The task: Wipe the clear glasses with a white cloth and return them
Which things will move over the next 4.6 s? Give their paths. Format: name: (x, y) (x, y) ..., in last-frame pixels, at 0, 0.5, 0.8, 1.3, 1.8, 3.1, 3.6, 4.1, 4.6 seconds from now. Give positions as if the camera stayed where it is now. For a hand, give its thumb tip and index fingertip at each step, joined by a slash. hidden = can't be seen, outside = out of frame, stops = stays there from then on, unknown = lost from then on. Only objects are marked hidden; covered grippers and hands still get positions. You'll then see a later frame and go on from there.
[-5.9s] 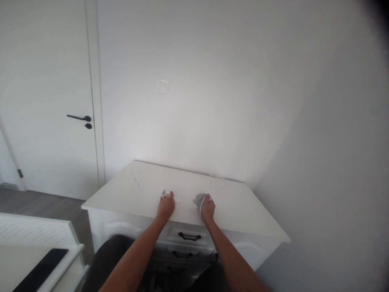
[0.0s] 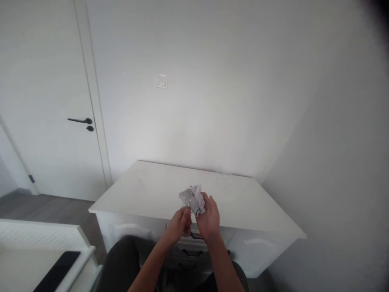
white cloth: (193, 200) (195, 209) (184, 208) (191, 205) (187, 207) (184, 228) (185, 225) (184, 234) (191, 244)
clear stemmed glass: (188, 204) (189, 210) (184, 210) (186, 207) (181, 207) (179, 222) (185, 226) (182, 228) (178, 229)
left hand: (191, 208)/(190, 218) (189, 216)/(192, 228) (190, 213)/(196, 222) (186, 213)/(189, 221) (179, 212)/(182, 214) (182, 212)/(184, 215) (188, 219)/(190, 221) (187, 217)/(188, 223) (181, 214)/(182, 222)
right hand: (204, 196)/(194, 195) (193, 205)/(189, 197) (181, 213)/(179, 199) (198, 194)/(184, 195) (181, 208)/(178, 206) (173, 232)/(171, 227) (178, 228)/(176, 224) (175, 235)/(176, 242) (179, 241)/(178, 245)

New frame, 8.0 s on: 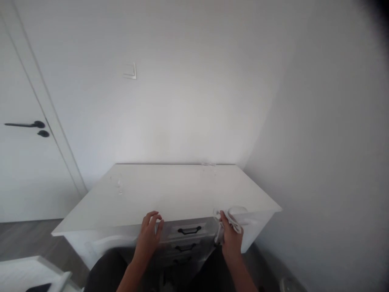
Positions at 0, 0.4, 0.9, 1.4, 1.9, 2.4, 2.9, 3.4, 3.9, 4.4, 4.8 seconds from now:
white cloth: (226, 224) (212, 189) (208, 177) (206, 181) (197, 192) (197, 191) (198, 191) (197, 212) (180, 223) (192, 218) (177, 233)
clear stemmed glass: (218, 215) (213, 178) (208, 172) stops
clear stemmed glass: (120, 185) (120, 185) (120, 185) (120, 185) (120, 185) (116, 181) (143, 193) (151, 215) (157, 210) (182, 208) (162, 229)
left hand: (159, 217)/(161, 216) (158, 201)/(156, 201) (158, 202)/(156, 202) (158, 202)/(156, 204) (101, 197)/(103, 197) (106, 185)/(114, 182) (142, 195)/(139, 189) (166, 219)/(157, 206) (172, 221)/(164, 204) (173, 221)/(169, 209) (152, 210)/(148, 220)
right hand: (219, 211)/(219, 213) (208, 184)/(209, 185) (206, 176)/(207, 178) (204, 182)/(207, 181) (199, 193)/(200, 192) (200, 193)/(200, 192) (199, 187)/(198, 187) (200, 203)/(191, 211) (176, 228)/(183, 206) (189, 221)/(196, 208) (178, 228)/(179, 215)

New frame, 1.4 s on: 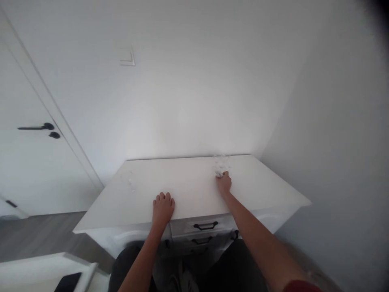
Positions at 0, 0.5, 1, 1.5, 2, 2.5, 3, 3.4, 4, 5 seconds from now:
white cloth: (220, 174) (211, 187) (211, 185) (214, 187) (216, 213) (200, 231) (212, 223) (197, 240) (198, 234) (204, 237)
clear stemmed glass: (130, 179) (130, 179) (127, 179) (155, 194) (165, 219) (172, 215) (199, 210) (179, 235) (184, 230) (182, 238)
left hand: (171, 199)/(170, 200) (114, 198)/(117, 196) (118, 184)/(126, 180) (154, 196)/(151, 188) (183, 224)/(171, 208) (190, 228)/(179, 207) (192, 230)/(186, 215) (166, 215)/(164, 225) (173, 220)/(163, 235) (167, 224)/(160, 239)
right hand: (218, 176)/(222, 175) (214, 188)/(214, 186) (215, 188)/(214, 186) (215, 183)/(213, 183) (219, 204)/(209, 211) (196, 238)/(201, 210) (209, 227)/(216, 210) (198, 235)/(197, 218) (193, 245)/(192, 221) (200, 239)/(198, 225)

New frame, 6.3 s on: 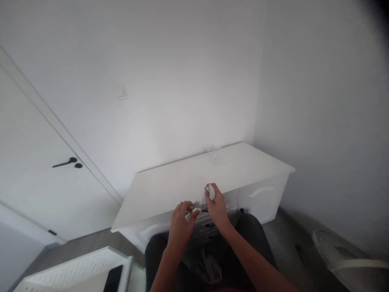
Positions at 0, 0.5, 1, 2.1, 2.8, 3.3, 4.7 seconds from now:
white cloth: (207, 196) (201, 194) (206, 197) (200, 205) (203, 202) (196, 204) (192, 250)
clear stemmed glass: (197, 208) (197, 198) (198, 199) (197, 212) (200, 201) (195, 203) (187, 236)
left hand: (196, 209)/(194, 211) (197, 207)/(196, 219) (198, 208)/(199, 223) (197, 216)/(196, 223) (204, 218)/(203, 222) (196, 216)/(194, 227) (191, 216)/(193, 224)
right hand: (205, 190)/(204, 193) (213, 186)/(204, 181) (208, 191)/(199, 187) (194, 207)/(199, 189) (192, 206)/(202, 190) (191, 202)/(192, 200) (175, 256)/(182, 246)

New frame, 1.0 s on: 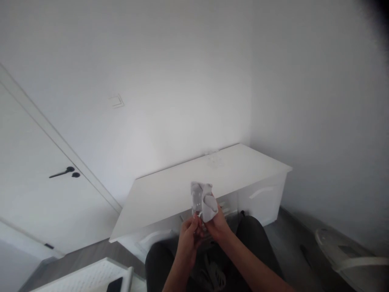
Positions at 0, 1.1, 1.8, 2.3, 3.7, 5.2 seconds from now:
white cloth: (205, 201) (199, 209) (202, 206) (194, 208) (193, 257) (196, 222)
clear stemmed glass: (197, 204) (196, 217) (199, 205) (194, 207) (187, 243) (185, 222)
left hand: (197, 213)/(198, 228) (197, 221)/(196, 228) (203, 222)/(202, 227) (195, 221)/(194, 232) (190, 222)/(193, 229) (173, 215)/(178, 215)
right hand: (206, 195)/(197, 191) (192, 212)/(197, 193) (191, 210)/(201, 194) (189, 207)/(190, 205) (175, 264)/(182, 253) (195, 201)/(189, 211)

